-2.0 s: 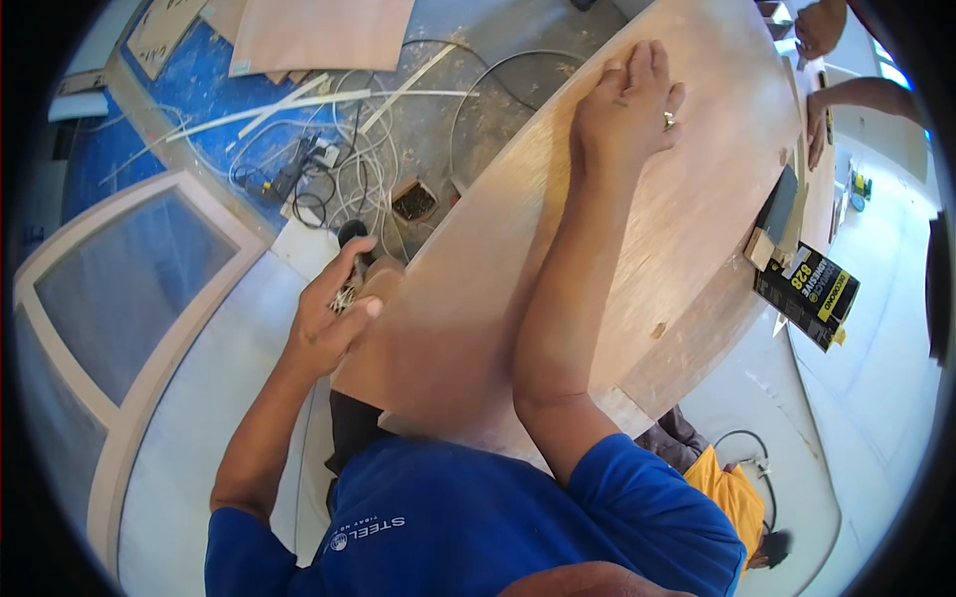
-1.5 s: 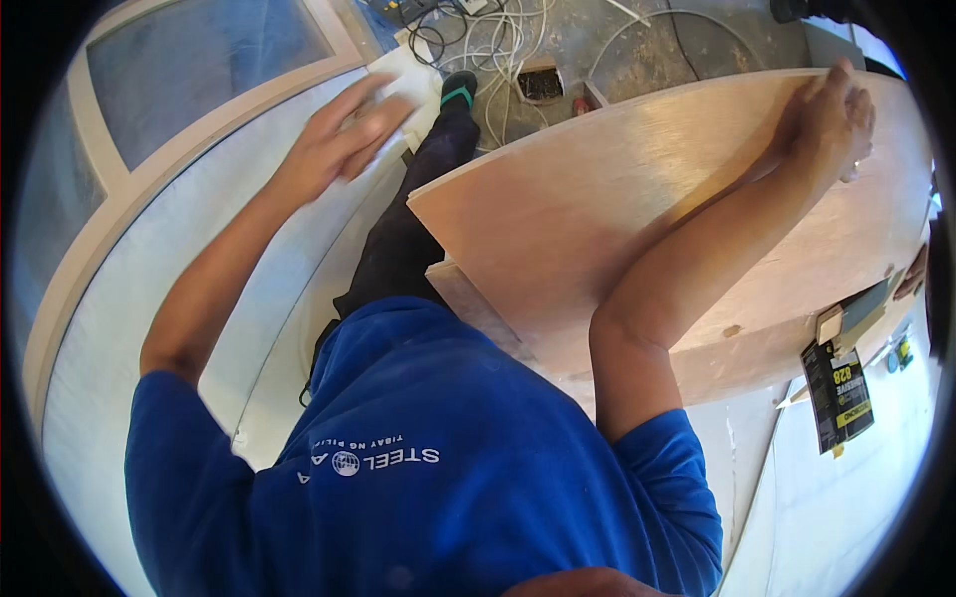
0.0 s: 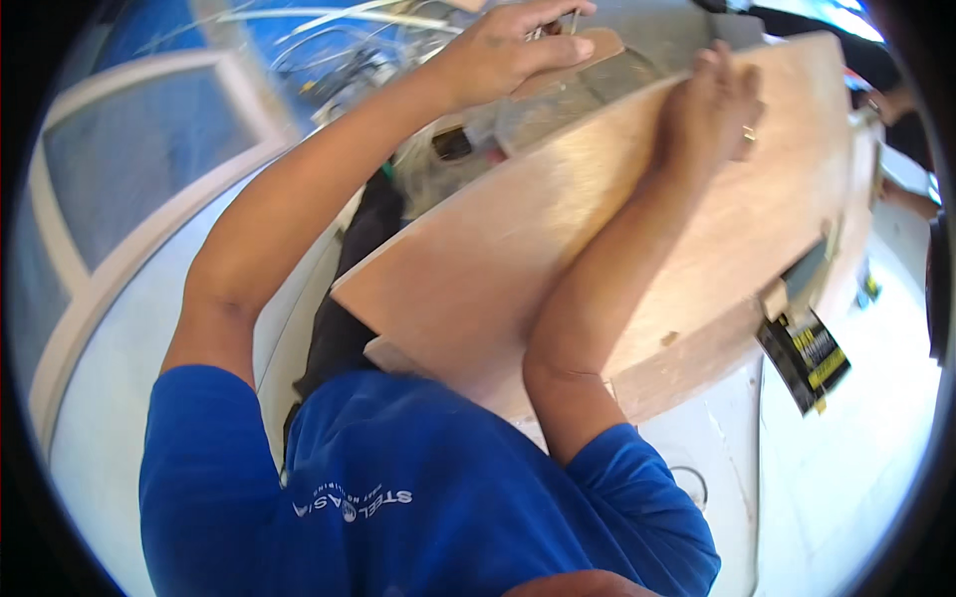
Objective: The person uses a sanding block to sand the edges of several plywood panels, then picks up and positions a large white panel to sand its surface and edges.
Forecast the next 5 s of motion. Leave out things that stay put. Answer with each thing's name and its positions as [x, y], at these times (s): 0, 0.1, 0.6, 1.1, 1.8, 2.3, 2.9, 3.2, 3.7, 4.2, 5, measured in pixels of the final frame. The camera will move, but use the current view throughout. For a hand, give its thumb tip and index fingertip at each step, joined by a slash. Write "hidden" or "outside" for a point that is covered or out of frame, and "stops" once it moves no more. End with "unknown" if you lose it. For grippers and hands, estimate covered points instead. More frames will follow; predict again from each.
small wooden block plane (sanding block): [568, 54] [638, 47] [596, 90] [483, 157] [281, 250] [377, 221] [335, 175] [463, 168] [350, 244] [312, 205] [320, 230]
left hand: [573, 42]/[571, 22] [658, 45]/[653, 18] [634, 98]/[627, 59] [504, 174]/[515, 107] [294, 254]/[299, 207] [387, 237]/[401, 178] [343, 175]/[353, 136] [471, 176]/[493, 117] [356, 260]/[369, 202] [310, 194]/[313, 170] [316, 218]/[316, 198]
right hand: [698, 53]/[716, 45] [709, 60]/[720, 50] [703, 63]/[737, 56] [708, 64]/[744, 57] [716, 60]/[749, 55] [716, 57]/[747, 56] [715, 60]/[745, 54] [714, 62]/[746, 56] [718, 60]/[749, 56] [716, 59]/[744, 58] [541, 153]/[543, 139]

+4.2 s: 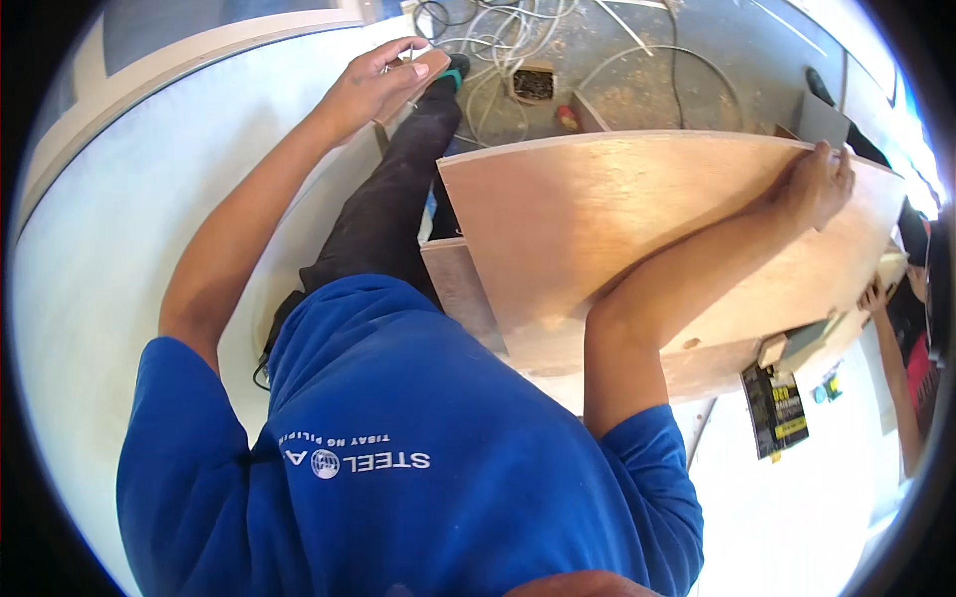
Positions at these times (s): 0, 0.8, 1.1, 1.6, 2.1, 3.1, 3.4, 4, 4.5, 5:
small wooden block plane (sanding block): [412, 81] [397, 112] [391, 116] [489, 76] [789, 119] [859, 141] [850, 140] [755, 105] [833, 136] [662, 70]
plywood panel with one white face: [680, 239] [680, 239] [671, 239] [686, 245] [703, 232] stops
left hand: [421, 67]/[424, 48] [401, 97]/[404, 79] [398, 100]/[398, 83] [503, 68]/[507, 52] [805, 133]/[802, 96] [870, 154]/[865, 141] [861, 157]/[858, 138] [781, 114]/[774, 89] [849, 143]/[844, 115] [696, 87]/[693, 63]
right hand: [823, 138]/[840, 148] [684, 136]/[687, 125] [864, 217]/[872, 221] [797, 201]/[818, 210] [787, 194]/[815, 205] [784, 184]/[815, 197] [784, 184]/[813, 198] [787, 190]/[815, 210] stops

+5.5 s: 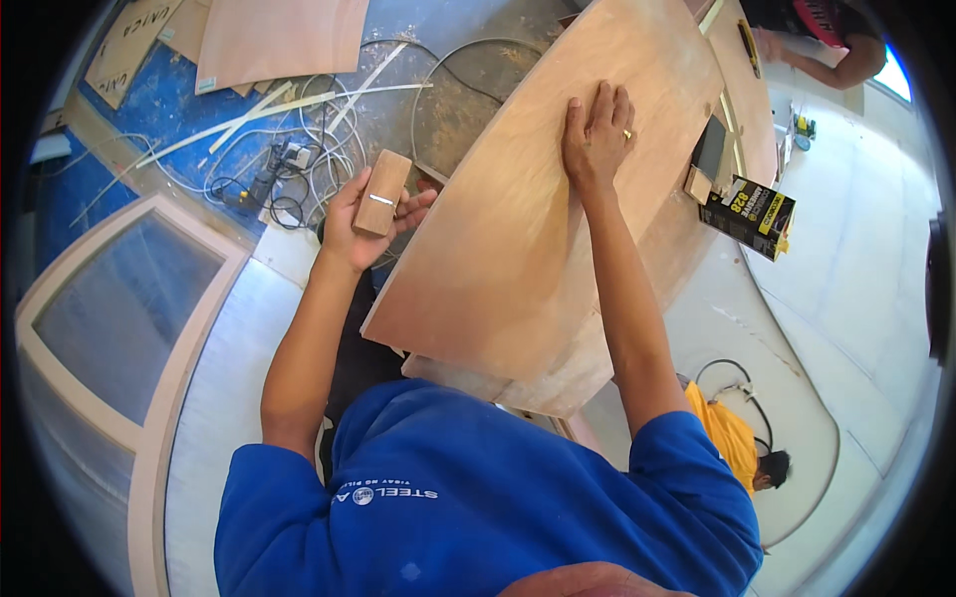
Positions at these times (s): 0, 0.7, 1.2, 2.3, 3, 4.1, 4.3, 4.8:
small wooden block plane (sanding block): [382, 194] [405, 207] [416, 282] [649, 394] [680, 399] [525, 342] stops
plywood panel with one white face: [556, 194] [572, 160] [542, 157] [616, 276] [671, 328] [692, 265] [689, 282] [723, 314]
left hand: [366, 165]/[404, 169] [385, 175]/[412, 179] [405, 253]/[409, 240] [664, 384]/[667, 342] [697, 378]/[692, 351] [667, 336]/[716, 316] [755, 296]/[789, 299] [801, 352]/[814, 327]
right hand: [570, 104]/[599, 83] [522, 63]/[538, 49] [589, 269]/[623, 264] [602, 402]/[632, 330] [678, 424]/[718, 386] [716, 397]/[748, 378] [698, 412]/[721, 402] [734, 421]/[747, 408]

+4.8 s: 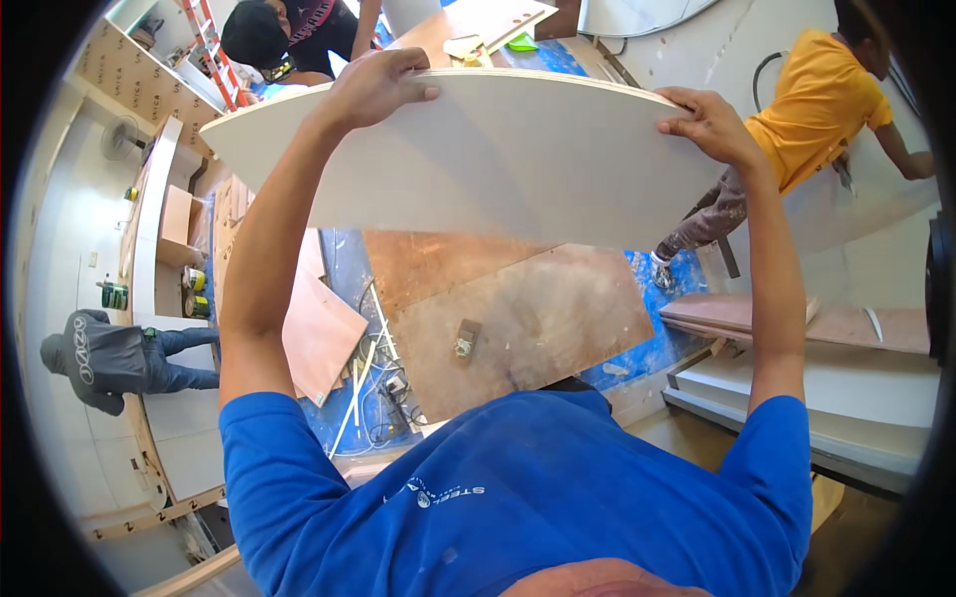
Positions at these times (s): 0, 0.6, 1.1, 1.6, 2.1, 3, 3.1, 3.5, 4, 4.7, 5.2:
plywood panel with one white face: [485, 157] [482, 206] [452, 210] [443, 198] [444, 201] [437, 214] [438, 214] [434, 232] [430, 151] [529, 134] [461, 256]
left hand: [431, 94]/[417, 77] [408, 138]/[389, 136] [394, 166]/[381, 147] [308, 158]/[305, 150] [361, 150]/[353, 142] [372, 179]/[349, 164] [368, 190]/[344, 179] [378, 228]/[351, 205] [406, 31]/[367, 67] [538, 273]/[528, 258] [468, 307]/[475, 305]
right hand: [659, 126]/[652, 98] [598, 134]/[590, 115] [594, 132]/[590, 107] [579, 105]/[574, 82] [586, 112]/[582, 87] [601, 138]/[597, 112] [605, 145]/[601, 119] [641, 143]/[635, 116] [641, 170]/[606, 143] [648, 46]/[637, 50] [463, 164]/[477, 165]

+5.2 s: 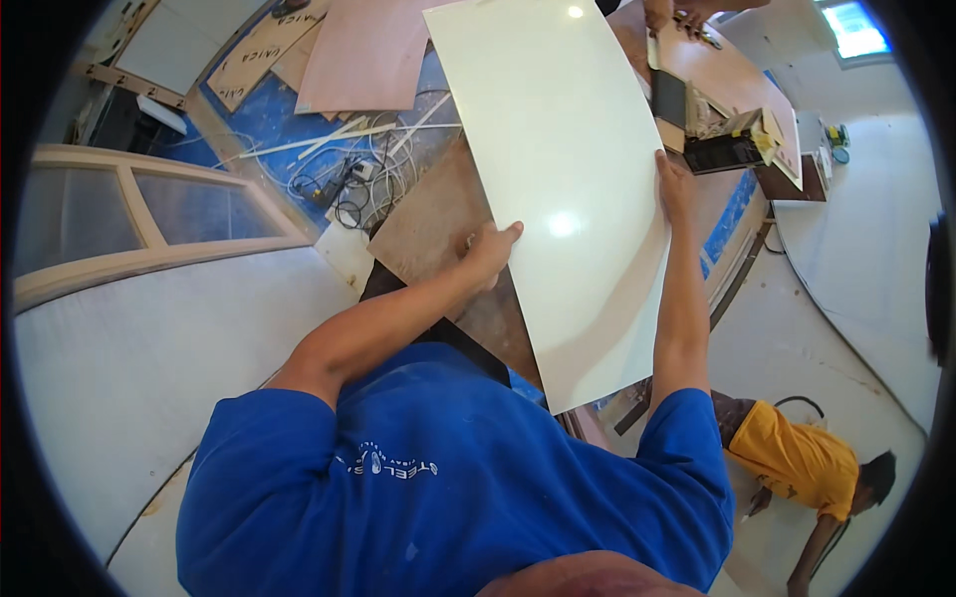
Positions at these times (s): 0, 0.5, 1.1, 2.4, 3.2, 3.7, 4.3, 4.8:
small wooden block plane (sanding block): [469, 243] [469, 243] [469, 243] [420, 107] [430, 7] [433, 23] [437, 48] [443, 82]
plywood panel with one white face: [565, 187] [584, 185] [590, 211] [532, 129] stops
left hand: [521, 222]/[522, 227] [531, 184]/[526, 190] [491, 228]/[482, 187] [412, 95]/[417, 94] outside [435, 3]/outside [439, 40]/[437, 36] [444, 74]/[435, 70]
right hand: [659, 154]/[657, 166] [650, 141]/[664, 141] [538, 288]/[541, 241] [531, 136]/[543, 114] [524, 134]/[537, 112] unknown

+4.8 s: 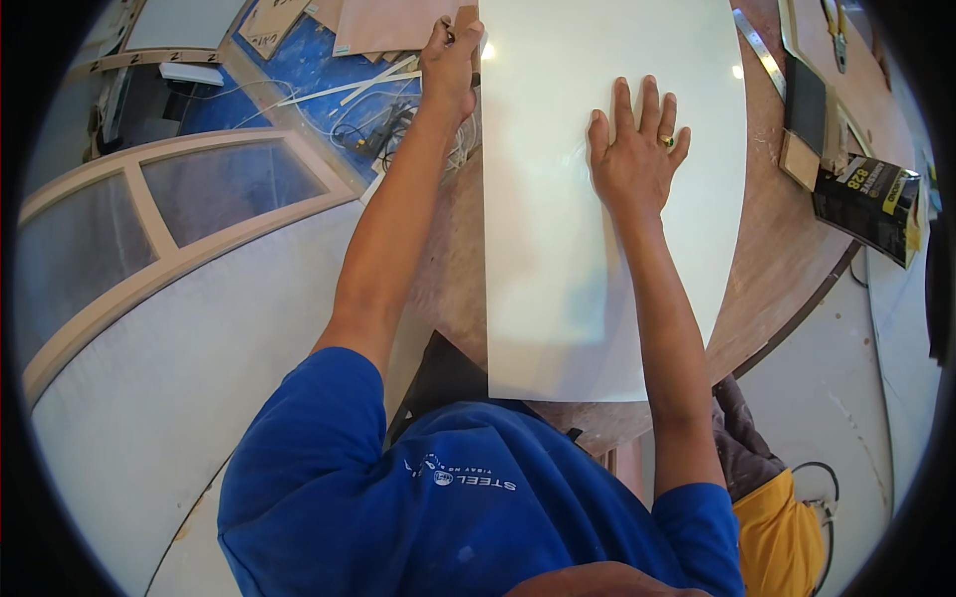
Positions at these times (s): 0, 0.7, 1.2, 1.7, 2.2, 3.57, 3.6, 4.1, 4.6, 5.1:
small wooden block plane (sanding block): [466, 42] [473, 39] [467, 99] outside [478, 24] [465, 99] [464, 100] [413, 169] [404, 274] [587, 340]
left hand: [476, 24]/[465, 17] [485, 31]/[475, 20] [480, 81]/[468, 63] outside [491, 16]/[482, 5] [475, 85]/[468, 70] [475, 86]/[467, 71] [411, 142]/[424, 125] [408, 266]/[437, 240] [581, 367]/[602, 308]
right hand: [598, 115]/[623, 84] [600, 88]/[626, 58] [607, 66]/[636, 41] [605, 66]/[633, 41] [606, 64]/[635, 40] [606, 63]/[637, 41] [607, 63]/[637, 41] [611, 60]/[640, 39] [463, 176]/[467, 146] [639, 257]/[642, 241]

